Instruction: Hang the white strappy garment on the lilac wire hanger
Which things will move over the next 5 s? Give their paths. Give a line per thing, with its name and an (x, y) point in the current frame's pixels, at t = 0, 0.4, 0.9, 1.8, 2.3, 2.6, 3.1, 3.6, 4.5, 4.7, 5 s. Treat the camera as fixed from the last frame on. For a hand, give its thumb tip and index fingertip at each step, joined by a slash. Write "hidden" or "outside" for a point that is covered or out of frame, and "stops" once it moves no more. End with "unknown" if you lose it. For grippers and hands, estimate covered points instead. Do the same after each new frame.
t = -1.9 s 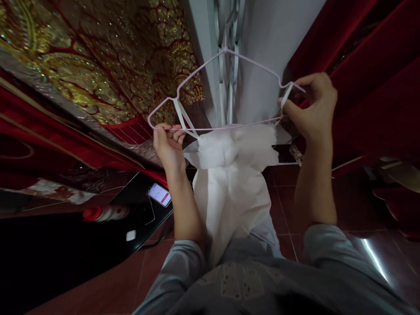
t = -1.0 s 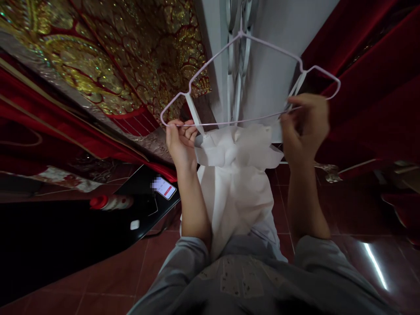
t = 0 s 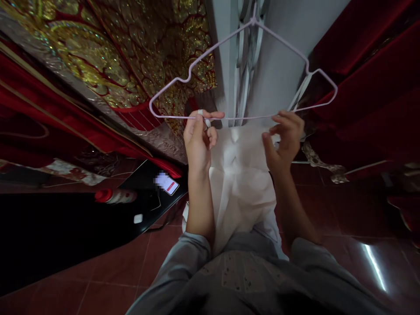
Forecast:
lilac wire hanger: (248, 73) (245, 77) (250, 78) (260, 77) (250, 77) (245, 79) (255, 81) (253, 81) (247, 79) (246, 78) (250, 76)
left hand: (198, 106)/(207, 119) (198, 104)/(207, 122) (202, 106)/(209, 122) (194, 93)/(178, 83) (188, 109)/(193, 115) (185, 109)/(189, 115) (207, 127)/(207, 131) (149, 112)/(148, 99) (201, 118)/(204, 124) (202, 118)/(203, 125) (206, 118)/(207, 124)
right hand: (264, 134)/(271, 120) (282, 119)/(279, 107) (334, 113)/(350, 97) (270, 122)/(279, 105) (314, 110)/(331, 103) (299, 85)/(318, 75) (252, 138)/(253, 122) (250, 136)/(251, 123) (286, 121)/(280, 116) (297, 94)/(306, 68) (348, 103)/(372, 86)

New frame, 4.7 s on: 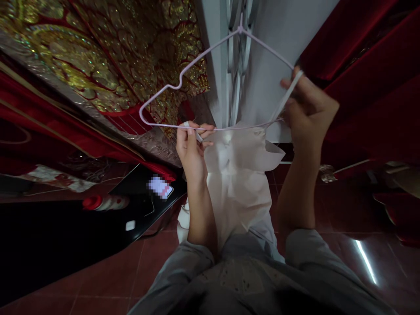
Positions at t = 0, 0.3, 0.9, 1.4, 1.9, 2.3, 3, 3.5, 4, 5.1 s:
lilac wire hanger: (236, 84) (240, 82) (281, 72) (256, 82) (245, 81) (234, 83) (239, 84) (239, 83) (239, 85) (232, 80)
left hand: (194, 122)/(195, 129) (198, 122)/(199, 128) (189, 136)/(178, 126) (216, 115)/(191, 103) (189, 119)/(195, 126) (177, 117)/(184, 126) (189, 126)/(198, 130) (120, 116)/(139, 102) (115, 127)/(130, 112) (188, 117)/(192, 124)
right hand: (285, 99)/(292, 74) (332, 107)/(352, 92) (279, 110)/(287, 93) (258, 124)/(263, 107) (274, 126)/(287, 111) (296, 96)/(312, 80) (239, 141)/(239, 127) (240, 138)/(239, 125) (239, 139)/(238, 124) (272, 124)/(267, 107)

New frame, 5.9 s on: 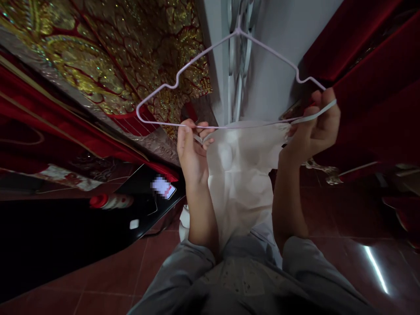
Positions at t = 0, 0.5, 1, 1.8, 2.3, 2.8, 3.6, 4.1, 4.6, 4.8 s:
lilac wire hanger: (235, 84) (245, 83) (266, 82) (255, 84) (238, 85) (237, 88) (255, 83) (234, 83) (234, 85) (237, 85)
white strappy garment: (239, 180) (238, 184) (231, 184) (234, 186) (234, 182) (234, 184) (231, 181) (235, 183) (236, 181) (239, 178)
left hand: (189, 120)/(194, 126) (203, 128)/(210, 125) (170, 129)/(161, 117) (151, 101)/(146, 102) (186, 116)/(192, 124) (184, 114)/(192, 126) (134, 108)/(151, 102) (195, 113)/(199, 127) (206, 122)/(200, 127) (208, 123)/(201, 127)
right hand: (321, 100)/(325, 74) (250, 127)/(251, 114) (265, 122)/(267, 106) (255, 130)/(257, 109) (314, 106)/(324, 103) (327, 65)/(328, 76) (249, 141)/(254, 124) (283, 129)/(282, 127) unknown

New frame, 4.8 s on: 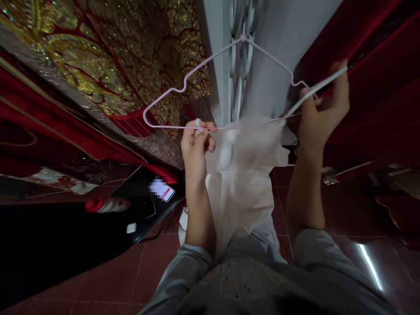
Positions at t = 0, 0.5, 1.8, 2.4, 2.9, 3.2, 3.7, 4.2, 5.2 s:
lilac wire hanger: (239, 88) (245, 88) (247, 85) (250, 85) (245, 87) stops
white strappy garment: (240, 179) (234, 189) (236, 178) (238, 183) (232, 182) (233, 186) (237, 183) (238, 181) (237, 179)
left hand: (210, 125)/(203, 129) (200, 132)/(197, 124) (174, 114)/(188, 126) (181, 121)/(196, 130) (137, 112)/(159, 99) (181, 124)/(169, 117) (194, 114)/(202, 127) (194, 116)/(201, 128) (191, 113)/(199, 125)
right hand: (304, 94)/(333, 66) (260, 126)/(261, 120) unknown

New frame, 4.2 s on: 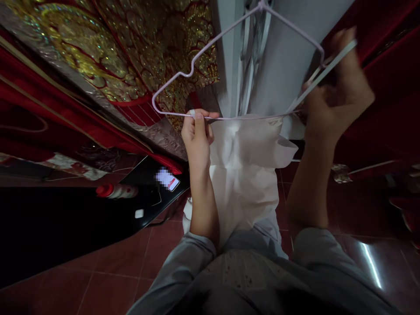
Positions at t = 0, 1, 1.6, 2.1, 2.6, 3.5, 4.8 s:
lilac wire hanger: (256, 68) (260, 67) (276, 66) (269, 70) (260, 70) (261, 70) (250, 72)
left hand: (200, 104)/(207, 117) (197, 100)/(205, 114) (184, 122)/(184, 119) (199, 91)/(191, 92) (198, 111)/(200, 115) (195, 107)/(200, 114) (205, 108)/(212, 119)

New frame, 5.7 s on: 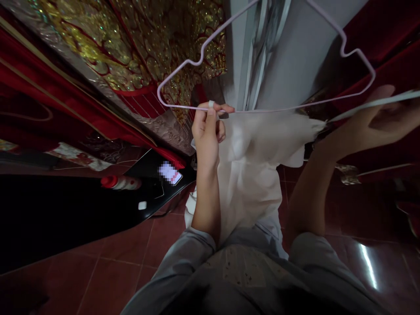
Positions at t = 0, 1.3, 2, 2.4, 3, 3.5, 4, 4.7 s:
lilac wire hanger: (268, 60) (277, 60) (267, 58) (267, 59) (273, 60) (266, 60) (256, 58) (273, 58)
white strappy garment: (251, 170) (244, 177) (251, 171) (252, 175) (248, 176) (245, 180) (251, 178) (254, 179)
left hand: (216, 101)/(219, 112) (178, 90)/(184, 91) (198, 99)/(205, 111) (198, 101)/(205, 111) (209, 103)/(213, 116) (193, 102)/(200, 103) (210, 93)/(212, 109) (223, 97)/(223, 113)
right hand: (385, 96)/(411, 59) (269, 124)/(285, 102) (334, 70)/(355, 61) (319, 100)/(342, 78) (259, 130)/(263, 112) (257, 131)/(259, 111) unknown

